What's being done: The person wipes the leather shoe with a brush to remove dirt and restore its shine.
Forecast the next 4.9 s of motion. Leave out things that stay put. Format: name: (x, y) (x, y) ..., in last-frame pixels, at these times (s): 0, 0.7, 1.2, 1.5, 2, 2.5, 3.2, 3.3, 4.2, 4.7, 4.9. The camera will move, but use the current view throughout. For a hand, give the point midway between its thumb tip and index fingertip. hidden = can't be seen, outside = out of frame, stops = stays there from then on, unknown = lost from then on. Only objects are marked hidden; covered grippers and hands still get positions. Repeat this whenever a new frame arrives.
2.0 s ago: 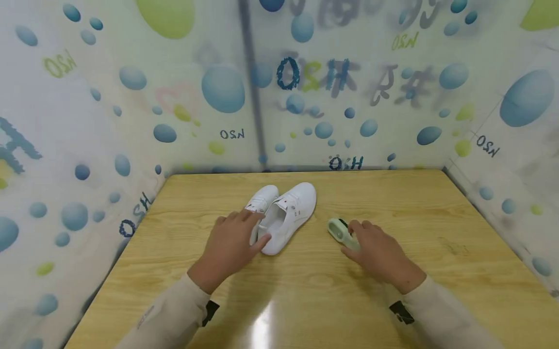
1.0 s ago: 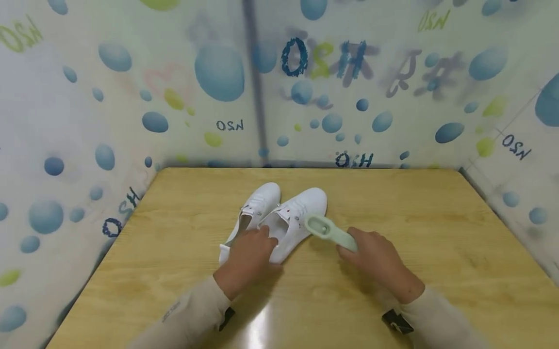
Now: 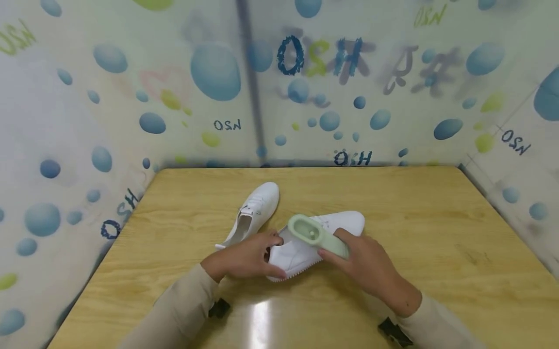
pale green shoe brush: (321, 238) (316, 240) (309, 250) (311, 249) (313, 245) (317, 246) (314, 253) (319, 251) (327, 244) (320, 249) (328, 246)
left hand: (281, 266) (275, 239) (286, 254) (283, 255) (282, 254) (282, 258) (283, 263) stops
right hand: (322, 250) (316, 247) (310, 255) (311, 254) (312, 250) (317, 251) (316, 256) (320, 254) (328, 250) (322, 253) (328, 250)

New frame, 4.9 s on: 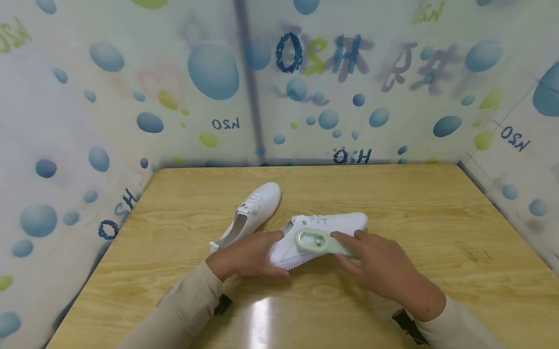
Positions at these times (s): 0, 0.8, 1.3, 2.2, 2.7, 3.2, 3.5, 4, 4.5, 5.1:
pale green shoe brush: (328, 244) (321, 248) (325, 250) (335, 244) (323, 249) (333, 246) (327, 248) (334, 249) (325, 258) (308, 261)
right hand: (328, 248) (324, 254) (328, 251) (336, 247) (326, 252) (336, 249) (331, 252) (335, 252) (327, 261) (311, 263)

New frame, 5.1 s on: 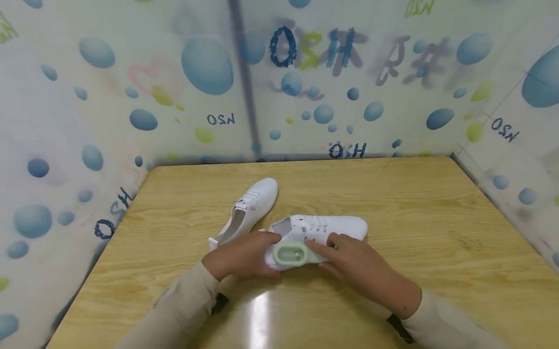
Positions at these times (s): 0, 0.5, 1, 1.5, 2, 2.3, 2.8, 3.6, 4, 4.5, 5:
pale green shoe brush: (307, 254) (337, 253) (326, 255) (331, 254) (323, 253) (342, 252) (363, 233) (359, 228) (357, 230) (356, 235) (364, 235)
right hand: (310, 256) (336, 257) (328, 257) (332, 256) (325, 256) (345, 255) (365, 238) (360, 237) (358, 237) (358, 241) (365, 242)

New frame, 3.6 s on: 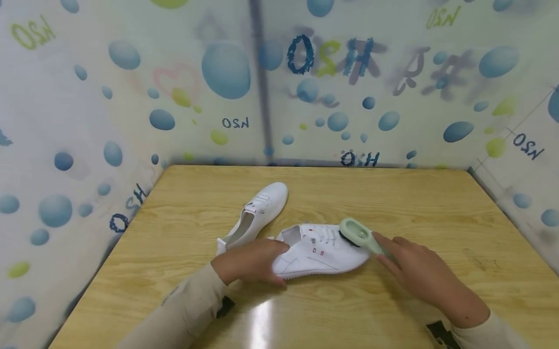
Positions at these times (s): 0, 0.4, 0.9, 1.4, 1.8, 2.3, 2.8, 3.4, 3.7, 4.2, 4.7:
pale green shoe brush: (369, 239) (366, 241) (365, 246) (373, 247) (365, 241) (369, 253) (378, 243) (364, 246) (374, 242) (374, 255) (371, 244)
right hand: (369, 248) (367, 248) (366, 252) (373, 254) (365, 247) (371, 259) (377, 251) (365, 254) (372, 251) (377, 262) (372, 250)

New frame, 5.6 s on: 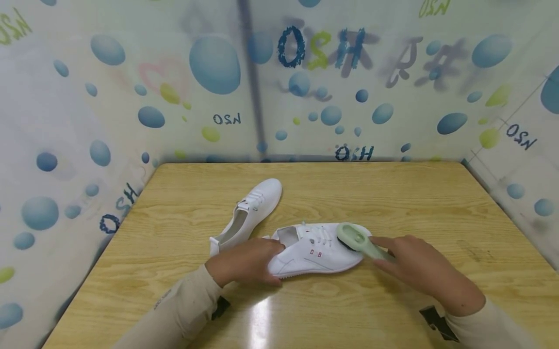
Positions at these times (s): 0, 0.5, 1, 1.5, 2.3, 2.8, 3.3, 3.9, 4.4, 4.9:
pale green shoe brush: (366, 246) (375, 240) (373, 255) (370, 242) (367, 260) (366, 251) (367, 251) (367, 250) (365, 235) (366, 227)
left hand: (274, 276) (274, 276) (274, 275) (274, 275) (274, 275) (273, 275) (275, 249) (270, 264) (273, 255) (271, 240)
right hand: (367, 253) (373, 252) (371, 267) (369, 247) (367, 266) (366, 261) (367, 262) (368, 261) (365, 245) (366, 235)

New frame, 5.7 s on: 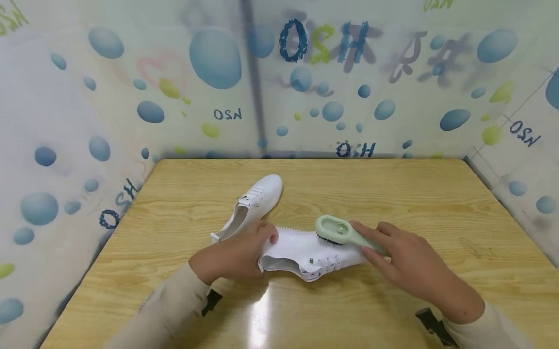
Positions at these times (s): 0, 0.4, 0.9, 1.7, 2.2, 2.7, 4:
pale green shoe brush: (350, 236) (337, 243) (309, 250) (334, 253) (321, 256) (358, 257) (342, 257)
left hand: (263, 257) (269, 236) (271, 235) (269, 238) stops
right hand: (352, 239) (338, 247) (313, 254) (338, 258) (325, 260) (365, 261) (346, 263)

